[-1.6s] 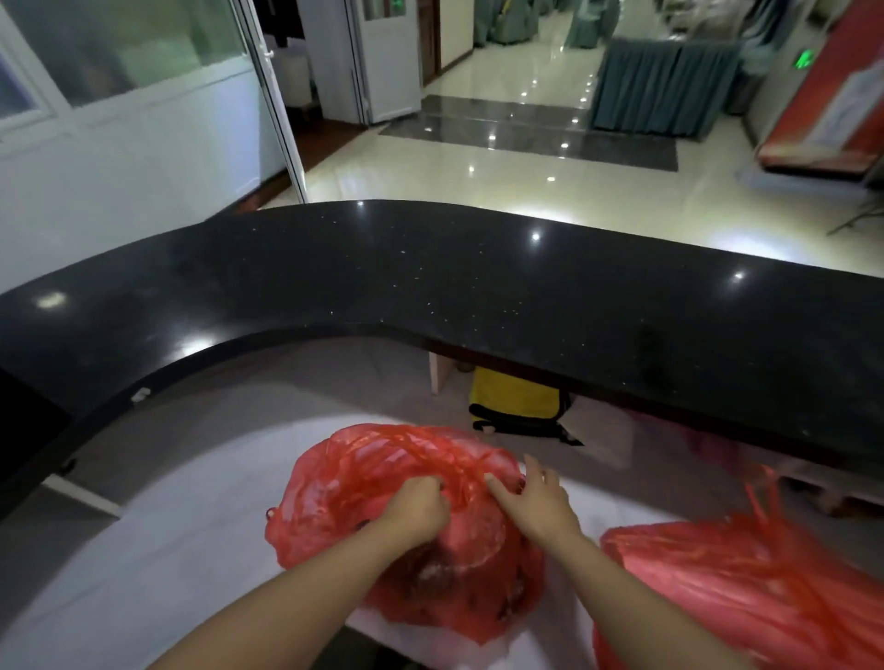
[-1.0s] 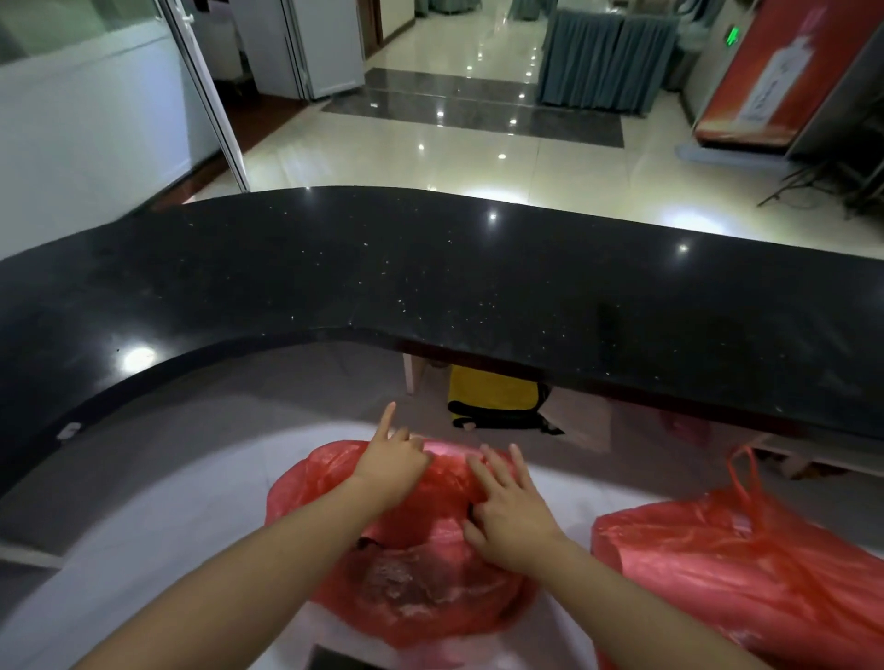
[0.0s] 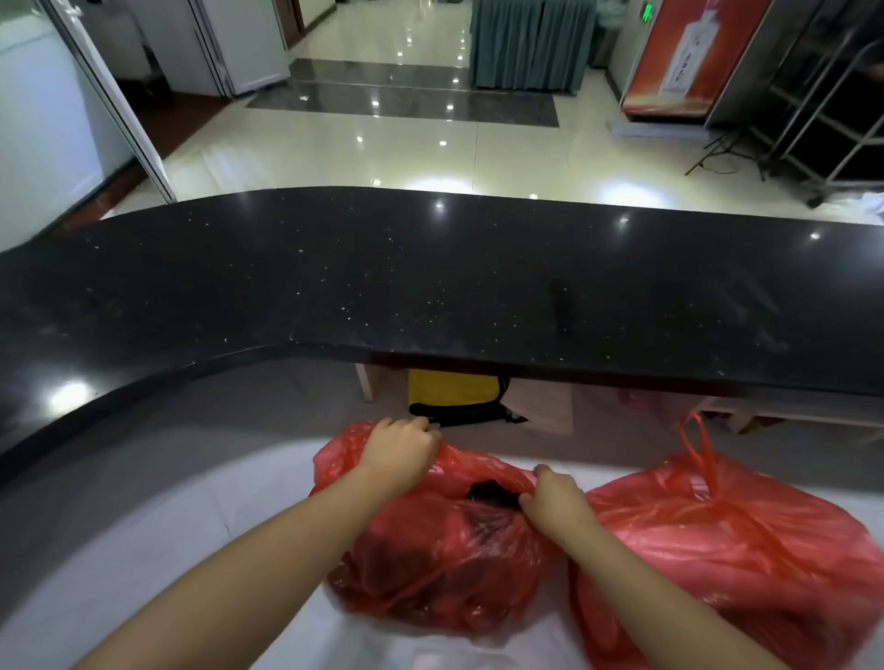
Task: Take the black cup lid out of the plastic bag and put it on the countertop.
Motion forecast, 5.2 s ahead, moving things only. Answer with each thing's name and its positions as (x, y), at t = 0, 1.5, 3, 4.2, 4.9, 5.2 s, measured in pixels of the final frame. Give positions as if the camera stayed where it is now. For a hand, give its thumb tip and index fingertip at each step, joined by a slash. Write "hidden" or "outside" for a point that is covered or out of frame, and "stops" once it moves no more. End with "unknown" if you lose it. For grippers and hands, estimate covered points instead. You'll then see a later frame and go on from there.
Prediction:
red plastic bag: (435, 532) (396, 557) stops
stack of black cup lids: (490, 495) (490, 495) (447, 517) (451, 498) outside outside
left hand: (421, 442)/(431, 433) (423, 583)/(429, 578) (416, 524)/(419, 526) (434, 488)/(429, 481) outside outside
right hand: (526, 497)/(537, 478) (487, 545)/(498, 559) (465, 516)/(470, 507) (464, 475)/(458, 482) outside outside

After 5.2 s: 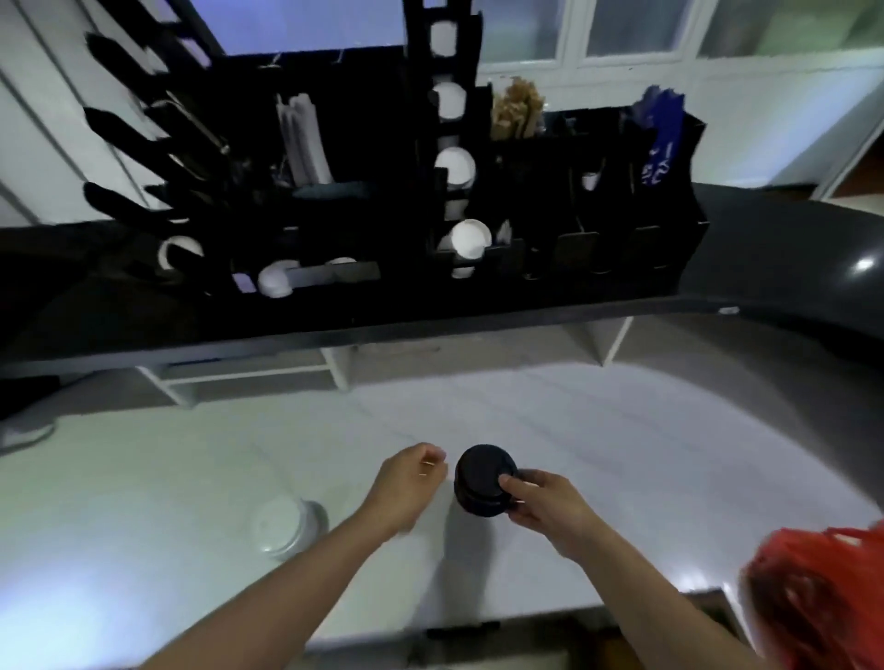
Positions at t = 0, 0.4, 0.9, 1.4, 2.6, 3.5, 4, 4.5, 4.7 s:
stack of black cup lids: (485, 479) (444, 492) (457, 490) stops
stack of black cup lids: hidden hidden hidden hidden outside outside outside (881, 580) (717, 518)
left hand: (443, 464)/(445, 461) (368, 475)/(353, 503) (454, 464)/(437, 478) (765, 578)/(786, 592) outside outside outside outside (747, 507)/(711, 477)
right hand: (500, 479)/(503, 481) (462, 491)/(479, 510) (562, 502)/(555, 495) outside outside outside outside outside (770, 535)/(758, 534)

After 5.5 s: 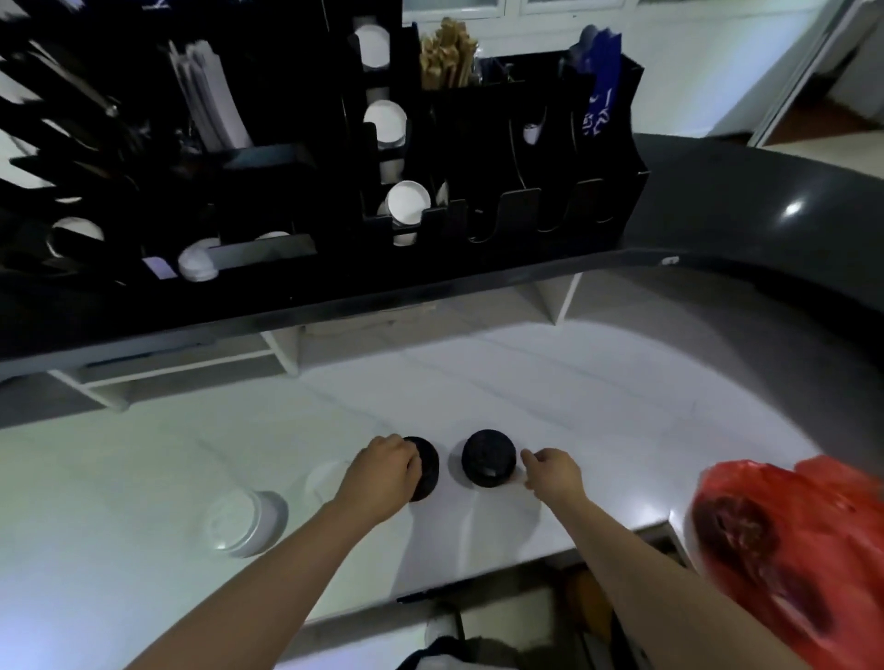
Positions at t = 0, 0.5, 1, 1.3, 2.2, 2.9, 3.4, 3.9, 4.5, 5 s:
red plastic bag: (794, 553) (794, 553) (794, 553) (863, 613) (879, 607) outside outside outside outside outside
stack of black cup lids: (817, 603) (817, 603) (817, 603) (817, 603) (832, 605) (760, 409) (563, 443) stops
left hand: (412, 456)/(404, 473) (610, 482)/(599, 486) (879, 638)/outside (789, 649)/(801, 615) (745, 604)/(781, 596) (657, 417)/(659, 413) (488, 434)/(499, 434) (569, 426)/(577, 425) (834, 533)/(754, 456) (762, 510)/(760, 516)
right hand: (527, 451)/(533, 481) (742, 517)/(748, 544) outside (865, 618)/(860, 621) (834, 602)/(862, 618) (777, 411)/(780, 414) (571, 437)/(598, 454) (663, 409)/(657, 438) (871, 573)/(852, 579) (798, 556)/(794, 574)

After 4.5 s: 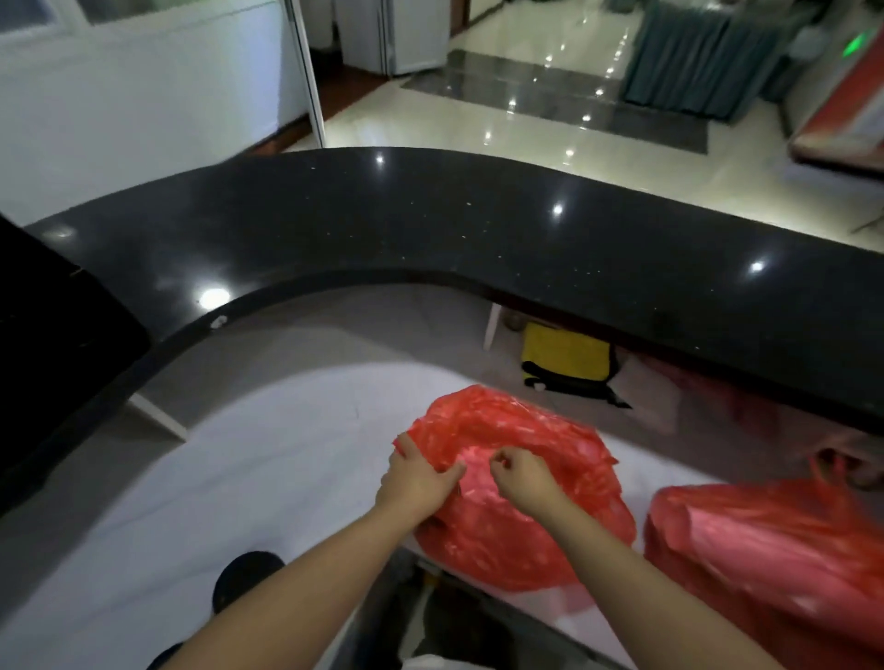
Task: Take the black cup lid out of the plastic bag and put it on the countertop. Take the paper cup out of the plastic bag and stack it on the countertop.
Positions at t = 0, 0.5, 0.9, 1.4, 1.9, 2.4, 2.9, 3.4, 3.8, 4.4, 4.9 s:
red plastic bag: (518, 483) (531, 488) (530, 487) (545, 474) (540, 460) (521, 448) stops
red plastic bag: (773, 566) (773, 566) (773, 566) (773, 566) (773, 566) (773, 566) (773, 566) (773, 566) (773, 566) (773, 566) (828, 616)
stack of black cup lids: hidden (465, 491) (467, 482) (505, 462) (522, 447) (469, 393) (308, 469) (312, 509) stops
left hand: (465, 460)/(401, 435) (429, 476)/(436, 474) (442, 474)/(439, 468) (426, 457)/(440, 456) (427, 423)/(439, 419) (410, 412)/(393, 383) (208, 546)/(199, 575) (210, 571)/(198, 605) (429, 460)/(424, 478) (775, 528)/(783, 515) (855, 529)/(815, 534)
right hand: (498, 465)/(495, 478) (470, 484)/(476, 498) (470, 477)/(478, 480) (519, 457)/(525, 466) (540, 444)/(546, 450) (486, 389)/(485, 391) (311, 466)/(315, 465) (346, 486)/(348, 478) (486, 465)/(485, 455) outside outside

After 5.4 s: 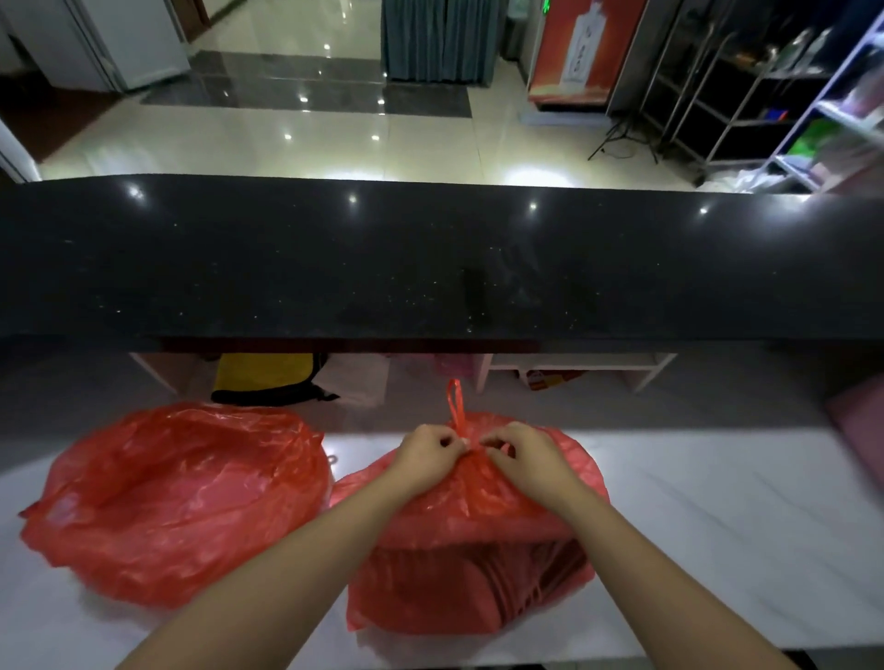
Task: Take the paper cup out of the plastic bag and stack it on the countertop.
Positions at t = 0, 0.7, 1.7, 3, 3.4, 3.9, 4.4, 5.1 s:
red plastic bag: (470, 525) (481, 526) (483, 530) (489, 524) (492, 520) (480, 530) (489, 533) (486, 539)
left hand: (466, 441)/(457, 460) (447, 450)/(452, 445) (462, 471)/(463, 462) (393, 437)/(386, 448) (470, 474)/(458, 447) (461, 503)/(454, 499) (352, 537)/(342, 498) (422, 504)/(408, 486)
right hand: (489, 451)/(478, 445) (473, 463)/(471, 459) (469, 474)/(466, 471) (584, 467)/(579, 476) (573, 466)/(570, 483) (484, 477)/(470, 476) (582, 465)/(570, 470) (520, 504)/(518, 486)

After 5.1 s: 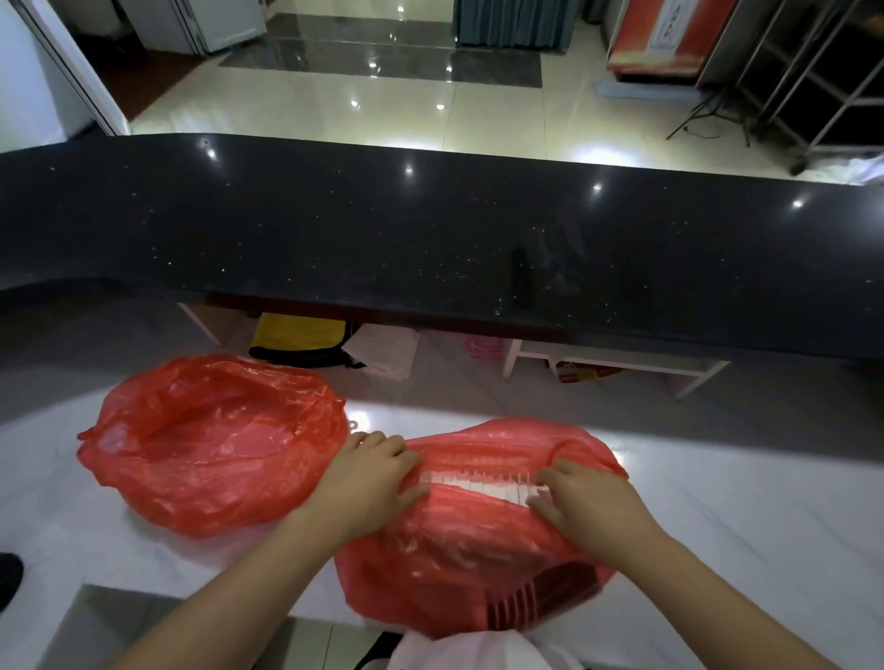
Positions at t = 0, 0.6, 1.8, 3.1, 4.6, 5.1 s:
red plastic bag: (479, 528) (472, 538) (387, 556) (387, 556) hidden hidden
stack of white paper cups: (479, 489) (514, 511) (363, 483) (101, 527) outside outside
left hand: (427, 481)/(417, 462) (377, 444)/(374, 446) (350, 536)/(342, 441) outside outside outside
right hand: (527, 497)/(529, 478) (594, 553)/(593, 527) (398, 518)/(378, 433) (280, 521)/(240, 444) outside outside

